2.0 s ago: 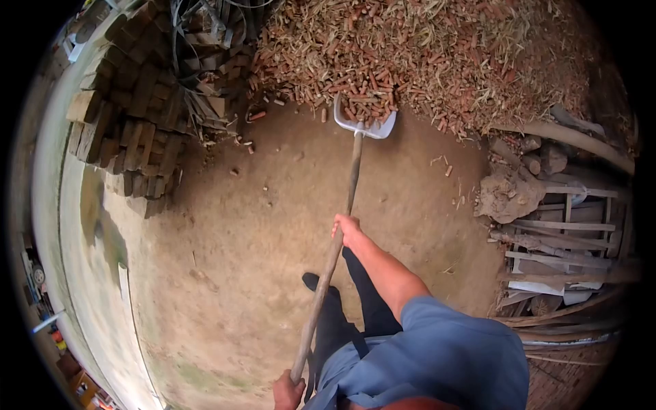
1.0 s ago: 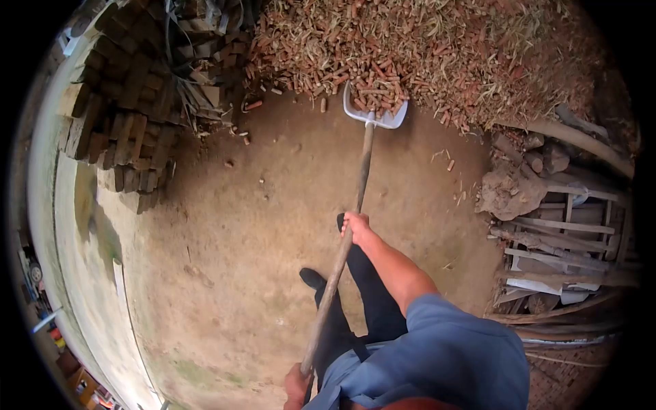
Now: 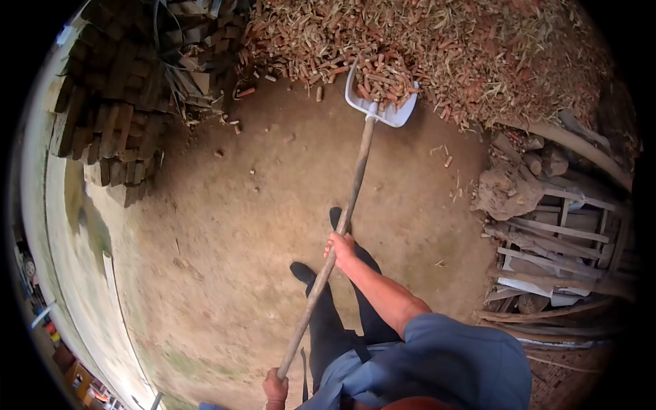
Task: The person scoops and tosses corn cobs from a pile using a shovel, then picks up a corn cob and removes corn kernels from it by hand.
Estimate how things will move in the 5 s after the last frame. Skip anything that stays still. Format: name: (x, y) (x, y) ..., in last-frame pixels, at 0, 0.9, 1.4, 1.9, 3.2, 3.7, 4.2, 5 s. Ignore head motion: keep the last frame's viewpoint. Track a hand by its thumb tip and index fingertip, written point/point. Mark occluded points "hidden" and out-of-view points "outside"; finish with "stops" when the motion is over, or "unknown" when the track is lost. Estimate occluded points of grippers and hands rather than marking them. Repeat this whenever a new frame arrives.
white shovel with wooden handle: (357, 184) (367, 183) (364, 185) (367, 178) (364, 180) (389, 181) (434, 182) (391, 228)
scoopful of bare corn cobs: (383, 84) (392, 90) (389, 91) (392, 90) (394, 79) (448, 60) (546, 42) hidden
left hand: (286, 377)/(280, 371) (305, 390)/(296, 386) (306, 370)/(297, 366) (303, 366)/(296, 360) (286, 375)/(280, 369) unknown
right hand: (330, 235)/(334, 236) (343, 202)/(346, 204) (342, 220)/(346, 222) (346, 213)/(349, 215) (335, 234)/(338, 237) unknown

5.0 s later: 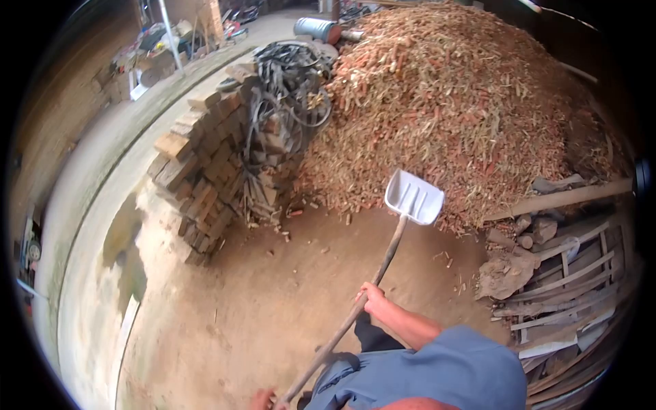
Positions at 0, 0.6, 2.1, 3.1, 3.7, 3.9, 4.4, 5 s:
white shovel with wooden handle: (386, 261) (337, 296) (363, 262) (390, 233) (392, 248) (392, 254) stops
left hand: (283, 406)/(279, 396) outside (341, 294)/(332, 289) (405, 245)/(394, 250) (402, 239)/(402, 242) (401, 242)/(402, 247) stops
right hand: (361, 286)/(364, 286) (345, 284)/(347, 285) (343, 282)/(343, 290) (416, 204)/(419, 207) (411, 196)/(414, 191) (407, 193)/(408, 186) (404, 201)/(404, 195) (403, 197)/(402, 194)

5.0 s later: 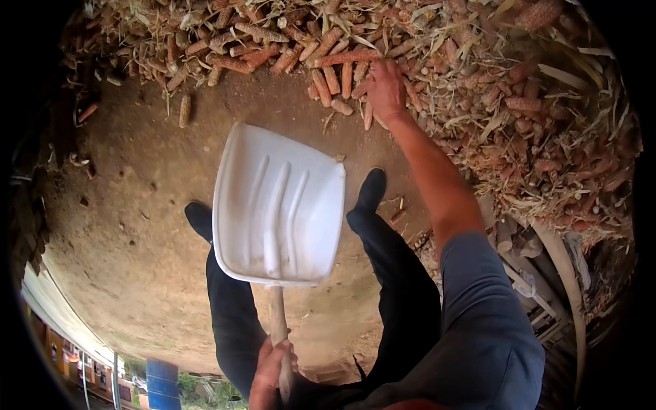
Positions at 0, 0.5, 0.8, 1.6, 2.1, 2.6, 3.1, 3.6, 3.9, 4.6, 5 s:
white shovel with wooden handle: (276, 289) (276, 292) (274, 300) (174, 393) hidden hidden hidden hidden hidden hidden hidden
corn cob with yellow kernels: hidden (383, 73) (383, 94) (499, 358) (541, 335) (545, 346) (539, 349) hidden hidden hidden hidden
left hand: (288, 343)/(289, 332) (290, 343)/(291, 332) (294, 361)/(291, 352) unknown
right hand: (372, 78)/(374, 64) (384, 75)/(398, 69) (385, 97)/(388, 88) (506, 361)/(506, 346) (542, 336)/(544, 331) (543, 352)/(546, 341) (539, 352)/(542, 341) unknown

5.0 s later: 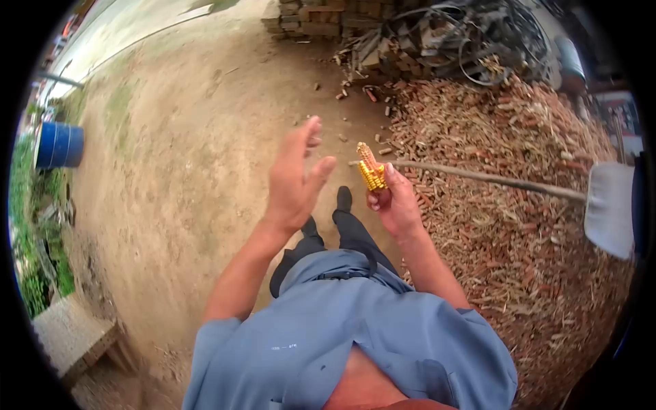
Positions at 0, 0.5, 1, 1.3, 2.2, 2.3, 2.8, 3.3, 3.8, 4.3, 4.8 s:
corn cob with yellow kernels: (371, 169) (292, 104) (168, 78) (143, 67) (143, 21) (143, 19) (121, 20) (122, 11) (121, 4) (102, 15) (101, 15)
left hand: (334, 158)/(315, 121) (281, 95)/(278, 85) (156, 71)/(166, 64) (133, 61)/(141, 54) (138, 20)/(141, 20) (138, 19)/(141, 18) (116, 19)/(120, 16) (118, 11)/(121, 10) (117, 5)/(117, 6) (98, 16)/(101, 14) (98, 15)/(100, 14)
right hand: (390, 165)/(370, 166) (307, 92)/(295, 107) (171, 64)/(166, 76) (148, 55)/(145, 66) (145, 12)/(142, 21) (144, 12)/(141, 20) (126, 13)/(123, 18) (125, 4)/(122, 11) (122, 1)/(120, 6) (104, 11)/(103, 16) (102, 12)/(101, 16)

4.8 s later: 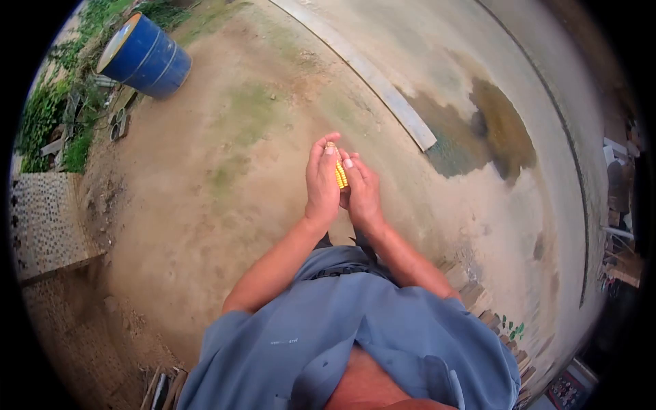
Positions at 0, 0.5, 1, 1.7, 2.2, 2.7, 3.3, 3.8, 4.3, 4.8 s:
corn cob with yellow kernels: (339, 172) (375, 94) (382, 66) (374, 62) (378, 65) (378, 65) (381, 61) (377, 58) stops
left hand: (331, 149)/(338, 137) (367, 69)/(371, 66) (375, 42)/(382, 41) (370, 40)/(375, 42) (372, 42)/(378, 44) (372, 42)/(378, 45) (375, 36)/(383, 38) (371, 36)/(379, 39) (368, 33)/(377, 37) (367, 32)/(377, 36)
right hand: (349, 159)/(335, 161) (385, 89)/(372, 93) (398, 62)/(387, 66) (382, 48)/(369, 58) (386, 50)/(372, 61) (384, 52)/(370, 61) (389, 54)/(378, 56) (387, 50)/(376, 53) (388, 50)/(377, 55) (389, 54)/(380, 56)

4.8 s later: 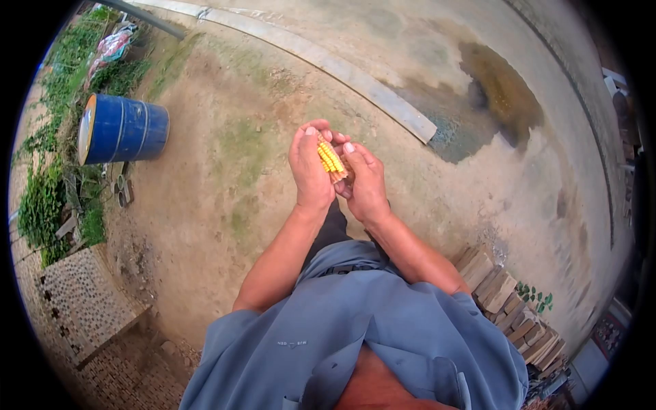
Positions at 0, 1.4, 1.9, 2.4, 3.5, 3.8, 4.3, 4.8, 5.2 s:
corn cob with yellow kernels: (330, 159) (161, 163) (235, 10) outside outside outside outside outside outside
handful of yellow corn kernels: hidden (324, 120) (397, 62) (424, 2) outside hidden hidden hidden hidden
left hand: (311, 129)/(325, 126) (155, 153)/(125, 118) outside outside outside outside outside outside outside
right hand: (348, 148)/(337, 154) (345, 96)/(315, 95) (406, 50)/(391, 46) outside outside outside outside outside outside

